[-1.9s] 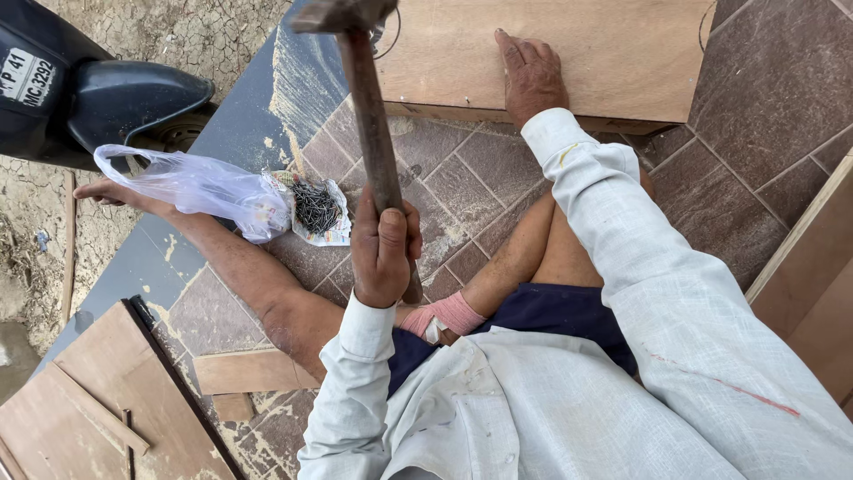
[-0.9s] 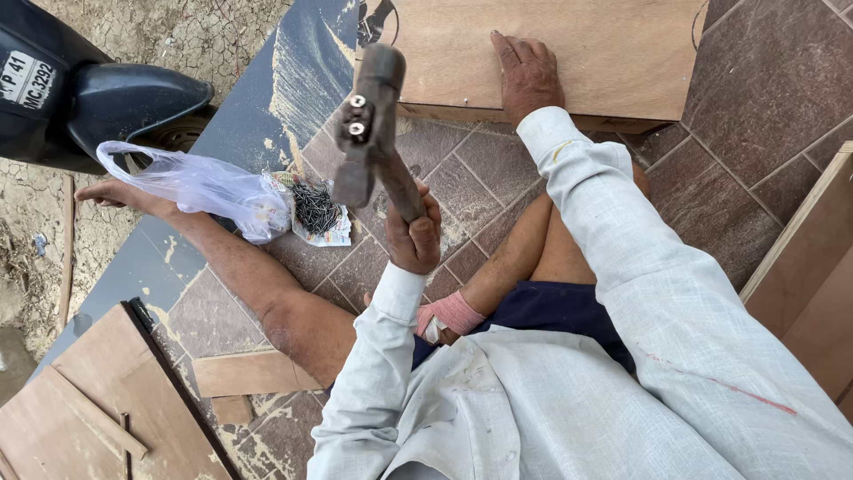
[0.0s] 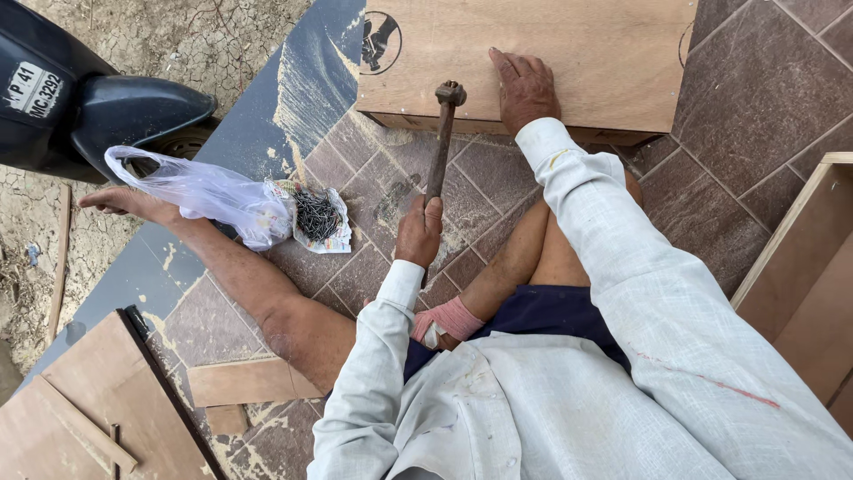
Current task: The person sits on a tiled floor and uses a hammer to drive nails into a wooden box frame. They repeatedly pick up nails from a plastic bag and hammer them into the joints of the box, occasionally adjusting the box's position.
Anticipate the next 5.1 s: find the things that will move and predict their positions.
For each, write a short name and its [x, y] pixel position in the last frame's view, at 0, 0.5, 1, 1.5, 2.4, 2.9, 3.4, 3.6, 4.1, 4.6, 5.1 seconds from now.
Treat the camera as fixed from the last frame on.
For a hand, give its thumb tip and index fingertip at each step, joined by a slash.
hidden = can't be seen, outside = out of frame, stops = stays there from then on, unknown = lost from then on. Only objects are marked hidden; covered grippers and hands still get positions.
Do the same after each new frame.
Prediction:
hammer with wooden handle: [440, 160] [415, 317] [409, 326] [409, 326] [409, 326] [409, 326] [419, 302] [421, 308] [410, 207] [426, 185] [405, 175]
plywood box with printed panel: [522, 60] [511, 81] [442, 94] [457, 101] stops
small metal nail: hidden hidden hidden [286, 249] [454, 250] [455, 121] stops
left hand: [441, 201]/[440, 212] [436, 332]/[440, 348] [301, 236]/[299, 232] [293, 233]/[290, 233] [447, 245]/[457, 247] [421, 301]/[419, 293] [424, 311]/[409, 296] [435, 323]/[424, 306] [429, 252]/[421, 224] [437, 212]/[435, 195] [415, 208]/[413, 184]
right hand: [501, 84]/[492, 50] [622, 92]/[671, 62] [522, 136]/[582, 89] [467, 223]/[460, 203] [455, 251]/[456, 243] [456, 122]/[456, 114] [459, 121]/[460, 115] [459, 123]/[459, 116] [453, 125]/[458, 120] [457, 123]/[461, 116] [467, 115]/[462, 88]

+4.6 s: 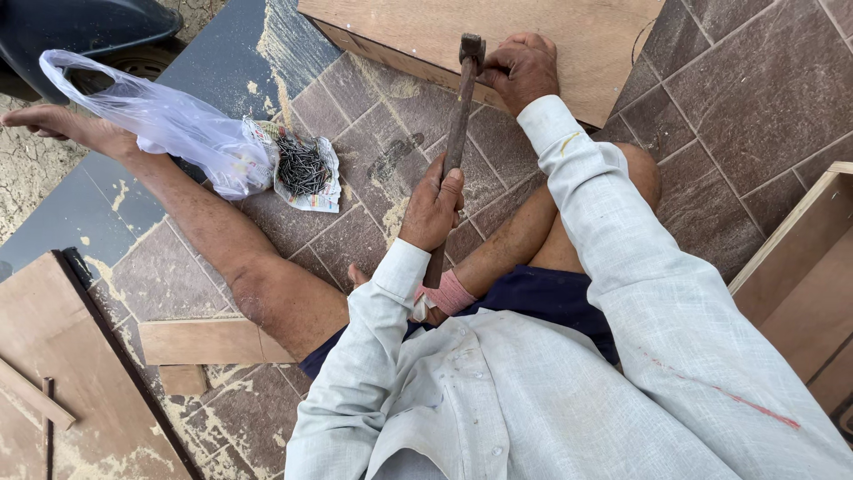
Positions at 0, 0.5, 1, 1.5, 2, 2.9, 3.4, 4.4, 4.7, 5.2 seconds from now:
hammer with wooden handle: [456, 140] [441, 123] [454, 147] [447, 132] [453, 99] [457, 127] [449, 138] [429, 262] [424, 275] [424, 275]
left hand: [459, 174]/[453, 154] [442, 165]/[436, 138] [451, 176]/[454, 166] [445, 164]/[446, 165] [449, 176]/[457, 171] [464, 173]/[456, 172] [448, 169]/[443, 185] [423, 300]/[409, 289] [306, 206]/[305, 195] [313, 181]/[305, 179]
right hand: [481, 76]/[488, 68] [496, 67]/[496, 34] [530, 54]/[519, 3] [532, 53]/[518, 8] [536, 50]/[522, 3] [538, 46]/outside [536, 52]/[523, 1] [462, 125]/[466, 63] [466, 212]/[459, 184] [455, 236]/[447, 217]

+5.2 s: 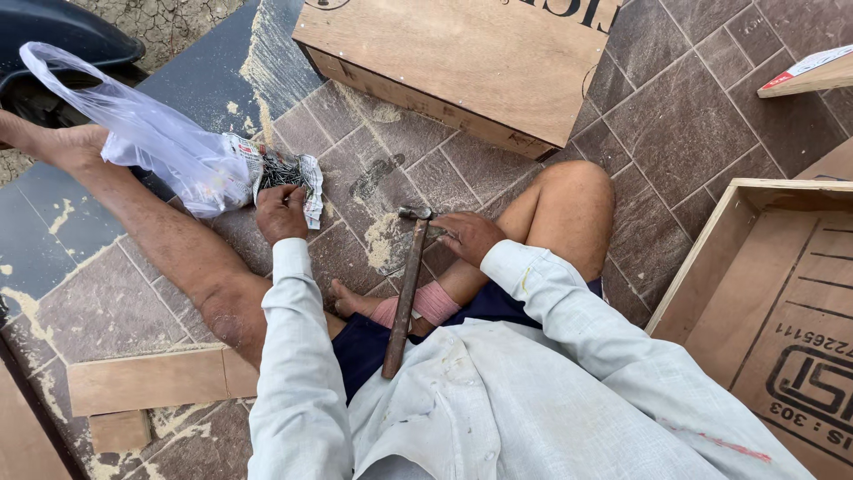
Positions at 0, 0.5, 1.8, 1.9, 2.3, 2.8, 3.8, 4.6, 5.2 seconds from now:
hammer with wooden handle: [408, 283] [408, 283] [408, 268] [411, 267] [475, 210] [505, 187] [539, 144] [585, 77] [533, 160]
small metal nail: [287, 197] [471, 204] [542, 120] [543, 119] [544, 119] [547, 116] [554, 116] [554, 116] hidden
left hand: [305, 185]/[297, 183] [474, 211]/[471, 207] [418, 282]/[402, 267] [424, 280]/[418, 276] [489, 254]/[475, 222] [529, 207]/[506, 186] [556, 170]/[549, 163] [604, 144]/[588, 128] [559, 166]/[538, 173]
right hand: [442, 240]/[433, 222] [478, 212]/[475, 199] [538, 128]/[542, 119] [538, 128]/[543, 119] [536, 128]/[540, 121] [538, 126]/[542, 117] [555, 104]/[553, 87] [570, 83]/[596, 46] [573, 80]/[598, 45]

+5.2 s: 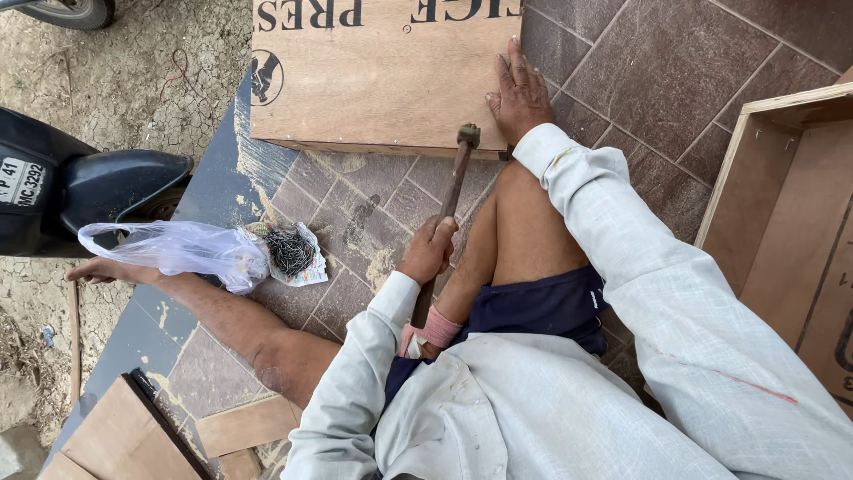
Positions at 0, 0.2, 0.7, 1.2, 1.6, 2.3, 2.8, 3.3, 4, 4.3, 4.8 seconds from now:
hammer with wooden handle: [450, 197] [436, 179] [443, 209] [456, 199] [447, 196] [399, 281] stops
plywood box with printed panel: [384, 73] [384, 73] [384, 73] [384, 73] [384, 73] [342, 38] outside outside outside outside outside
left hand: [455, 208]/[454, 210] [435, 238]/[444, 231] [446, 248]/[448, 231] [459, 212]/[457, 220] [447, 213]/[455, 231] [371, 266]/[370, 275] [209, 83]/[193, 86] [262, 105]/[245, 116] [330, 122]/[321, 136] [346, 121]/[341, 139] [463, 147]/[457, 145]
right hand: [489, 91]/[500, 48] [487, 92]/[498, 48] [487, 97]/[499, 52] [489, 90]/[500, 46] [487, 94]/[497, 50] [453, 91]/[480, 43] [419, 42]/outside [466, 1]/outside [506, 44]/outside [508, 33]/outside [537, 15]/outside

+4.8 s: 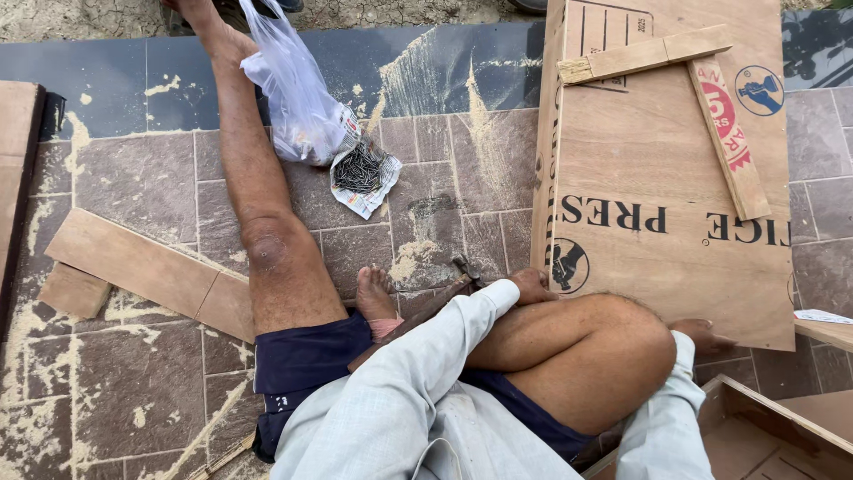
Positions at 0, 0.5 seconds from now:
plywood box with printed panel: [666, 173] [674, 189]
left hand: [571, 303]/[556, 289] [583, 182]/[566, 191]
right hand: [676, 289]/[732, 304] [672, 280]/[716, 294]

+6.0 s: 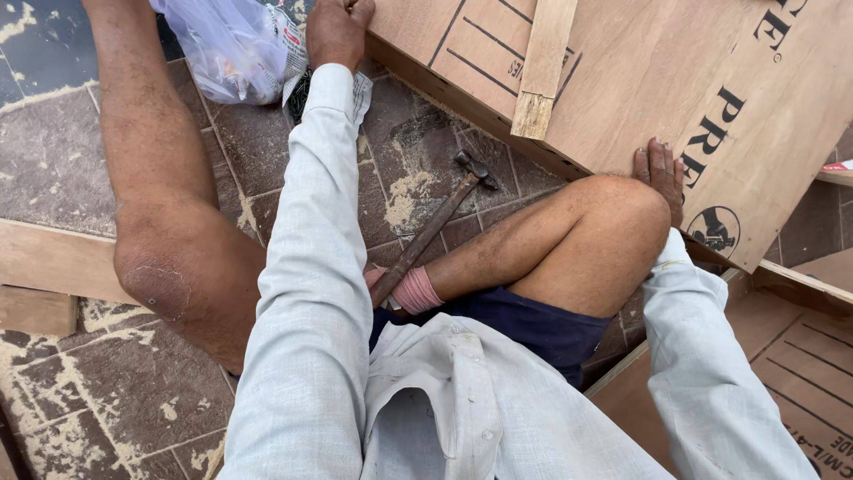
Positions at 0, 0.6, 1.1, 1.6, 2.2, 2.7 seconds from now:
plywood box with printed panel: [633, 87] [662, 125] [603, 120] [619, 133] [621, 129] [654, 83]
right hand: [617, 172]/[637, 133] [635, 179]/[660, 138] [646, 189]/[673, 149] [622, 175]/[643, 141] [614, 175]/[633, 137] [643, 162]/[649, 124]

